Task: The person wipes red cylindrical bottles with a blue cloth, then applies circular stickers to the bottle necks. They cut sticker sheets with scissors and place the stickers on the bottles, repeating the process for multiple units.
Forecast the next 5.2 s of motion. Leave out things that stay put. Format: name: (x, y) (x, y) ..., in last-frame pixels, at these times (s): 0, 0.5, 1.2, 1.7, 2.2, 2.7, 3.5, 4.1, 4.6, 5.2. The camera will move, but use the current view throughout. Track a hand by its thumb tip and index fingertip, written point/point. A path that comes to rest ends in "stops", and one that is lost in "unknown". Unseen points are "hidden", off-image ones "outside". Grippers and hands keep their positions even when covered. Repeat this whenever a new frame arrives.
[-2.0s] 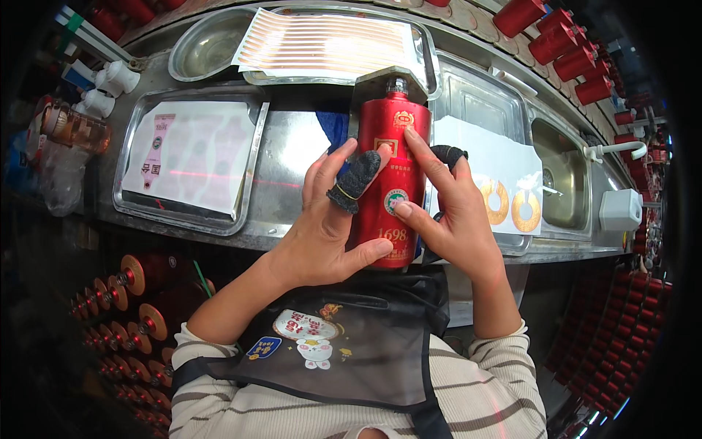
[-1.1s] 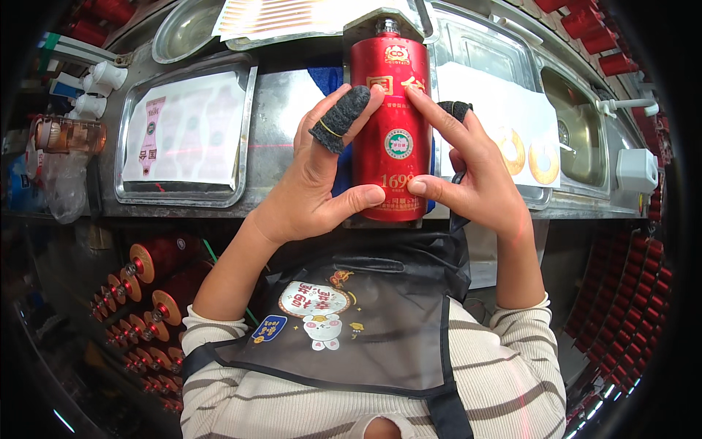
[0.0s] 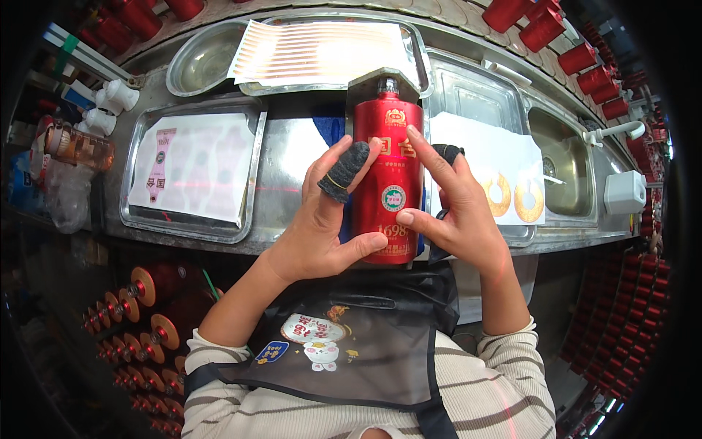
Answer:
dark blue squeegee card: (439, 248) (442, 223) (445, 186) (409, 138) (398, 163) (422, 254) (368, 288) (395, 275) (426, 218) (440, 130)
left hand: (387, 243)/(375, 151) (383, 245)/(372, 151) (377, 255)/(337, 159) (390, 259)/(349, 157) (376, 253)/(333, 162) (371, 243)/(336, 176) (396, 251)/(359, 180) (401, 249)/(356, 172) (384, 246)/(353, 172) (378, 251)/(344, 175)
right hand: (398, 225)/(413, 134) (389, 225)/(402, 135) (428, 198)/(444, 159) (396, 141)/(398, 116) (403, 188)/(397, 184) (411, 256)/(428, 240) (369, 284)/(368, 279) (402, 281)/(388, 274) (416, 208)/(418, 200) (424, 131)/(436, 125)

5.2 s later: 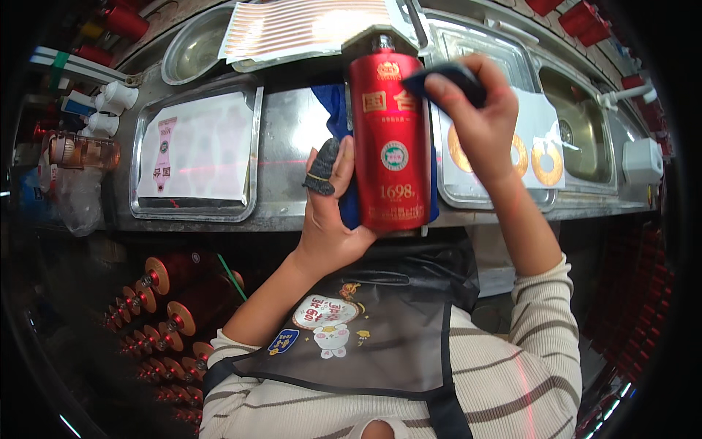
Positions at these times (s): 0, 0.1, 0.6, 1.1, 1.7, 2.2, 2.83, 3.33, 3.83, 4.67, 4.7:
dark blue squeegee card: (444, 83) (435, 109) (432, 234) (442, 245) (445, 206) (426, 125) (488, 136) (480, 132) (498, 64) hidden hidden
thin gold decal strip: hidden hidden hidden hidden hidden hidden hidden hidden outside (422, 228) (417, 229)
left hand: (391, 219)/(350, 140) (391, 227)/(349, 143) (371, 195)/(340, 135) (365, 186)/(332, 129) (378, 229)/(377, 205) (338, 99)/(325, 96) (255, 7)/(240, 2) outside outside (356, 221)/(342, 207) (355, 229)/(342, 217)
right hand: (427, 85)/(440, 79) (430, 116)/(435, 98) (418, 195)/(436, 204) (425, 209)/(436, 198) (433, 207)/(445, 178) (421, 114)/(431, 92) (484, 131)/(493, 113) (476, 128)/(486, 109) (480, 27)/(478, 17) (487, 226)/(494, 230) (479, 233)/(485, 236)

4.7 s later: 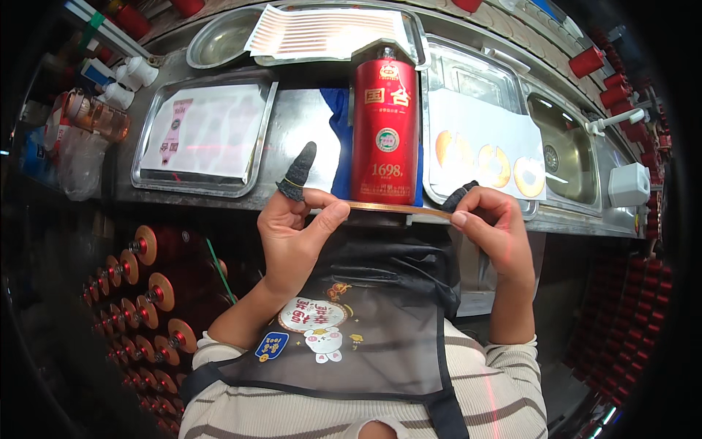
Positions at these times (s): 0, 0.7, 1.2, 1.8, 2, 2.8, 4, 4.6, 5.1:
dark blue squeegee card: hidden (462, 251) (455, 250) (451, 249) (452, 249) (432, 251) (436, 247) hidden hidden
thin gold decal strip: (398, 209) (392, 198) (386, 198) (385, 199) (387, 199) (389, 201) (395, 202) stops
left hand: (342, 204)/(331, 192) (339, 200)/(335, 182) (335, 199)/(325, 165) (337, 193)/(334, 193) (322, 184)/(323, 172) (371, 190)/(352, 142) (376, 194)/(357, 146) (378, 195)/(356, 146) (386, 204)/(369, 177)
right hand: (456, 217)/(462, 222) (443, 200)/(447, 208) (436, 198)/(441, 206) (432, 196)/(437, 204) (433, 194)/(436, 204) (404, 197)/(421, 204) stops

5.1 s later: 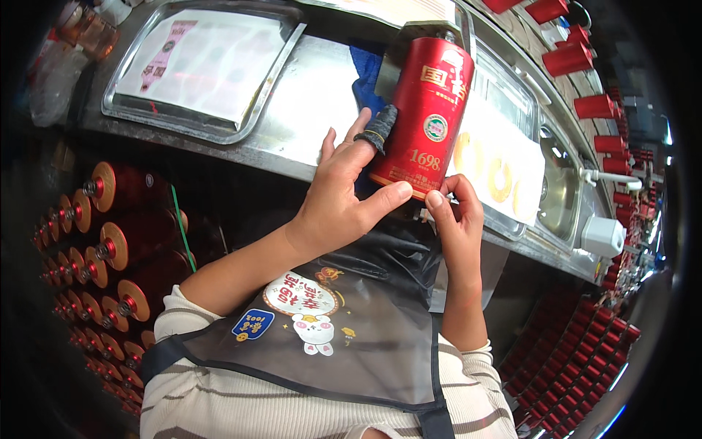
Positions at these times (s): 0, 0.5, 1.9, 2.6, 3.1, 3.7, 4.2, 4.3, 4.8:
red bottle with gold lettering: (427, 115) (430, 117) (432, 117) (435, 116) (435, 117) (433, 109) (437, 106) (437, 106) (428, 109)
thin gold decal strip: (415, 194) (421, 196) (424, 192) (424, 187) (415, 186) (423, 168) (423, 166) (424, 167) (418, 176)
left hand: (407, 195)/(390, 158) (408, 191)/(396, 152) (399, 178)/(400, 142) (374, 153)/(384, 116) (382, 162)/(384, 120) (379, 202)/(365, 209) (387, 201)/(372, 203) (389, 204)/(375, 204) (415, 217)/(412, 192)
right hand: (427, 192)/(439, 202) (436, 192)/(446, 198) (449, 189)/(444, 178) (452, 189)/(446, 178) (450, 189)/(444, 183) (444, 175)/(451, 160) (443, 172)/(444, 154) (439, 172)/(441, 158) (433, 183)/(437, 192)

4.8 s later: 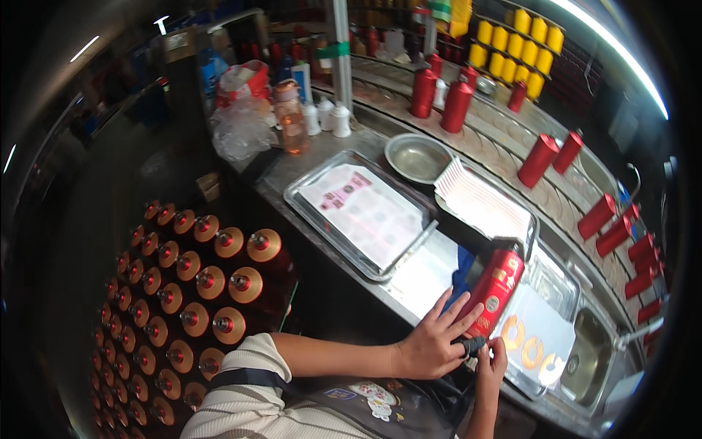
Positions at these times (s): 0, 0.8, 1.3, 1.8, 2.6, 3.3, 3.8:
thin gold decal strip: (474, 337) (465, 342) (470, 344) (469, 344) (468, 345) (461, 341) (474, 347)
left hand: (465, 357)/(468, 342) (436, 348)/(449, 320) (437, 347)/(458, 333) (463, 349)/(477, 343) (443, 349)/(453, 337) (437, 342)/(442, 323) (451, 346)/(468, 339)

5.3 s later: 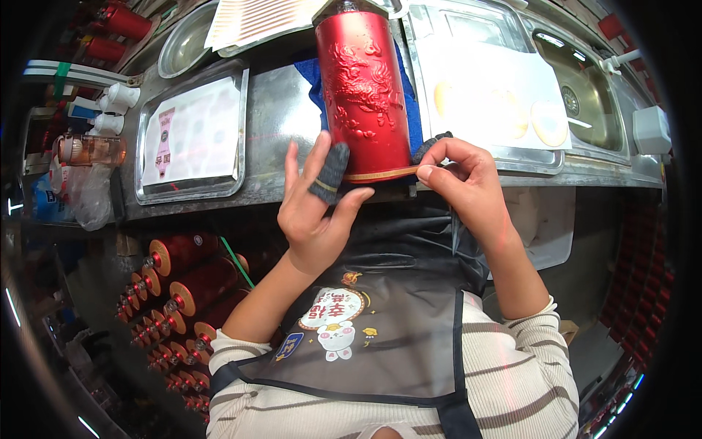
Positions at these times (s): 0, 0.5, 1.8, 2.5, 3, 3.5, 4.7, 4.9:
dark blue squeegee card: (455, 227) (454, 222) (422, 233) hidden hidden hidden hidden hidden
thin gold decal strip: (382, 175) (400, 172) (364, 175) (382, 178) (394, 175) hidden (375, 175) (376, 171)
left hand: (366, 189)/(345, 153) (364, 192)/(375, 171) (372, 194)/(372, 167) (356, 199)/(342, 179) (361, 198)/(349, 174) (366, 195)/(363, 170) (386, 172)/(328, 110) (381, 173)/(326, 113)
right hand: (421, 170)/(423, 172) (422, 170)/(424, 172) (396, 163)/(418, 157) (357, 180)/(398, 137) (367, 170)/(399, 137) (390, 167)/(398, 143) (421, 204)/(416, 194) (418, 203)/(416, 192)

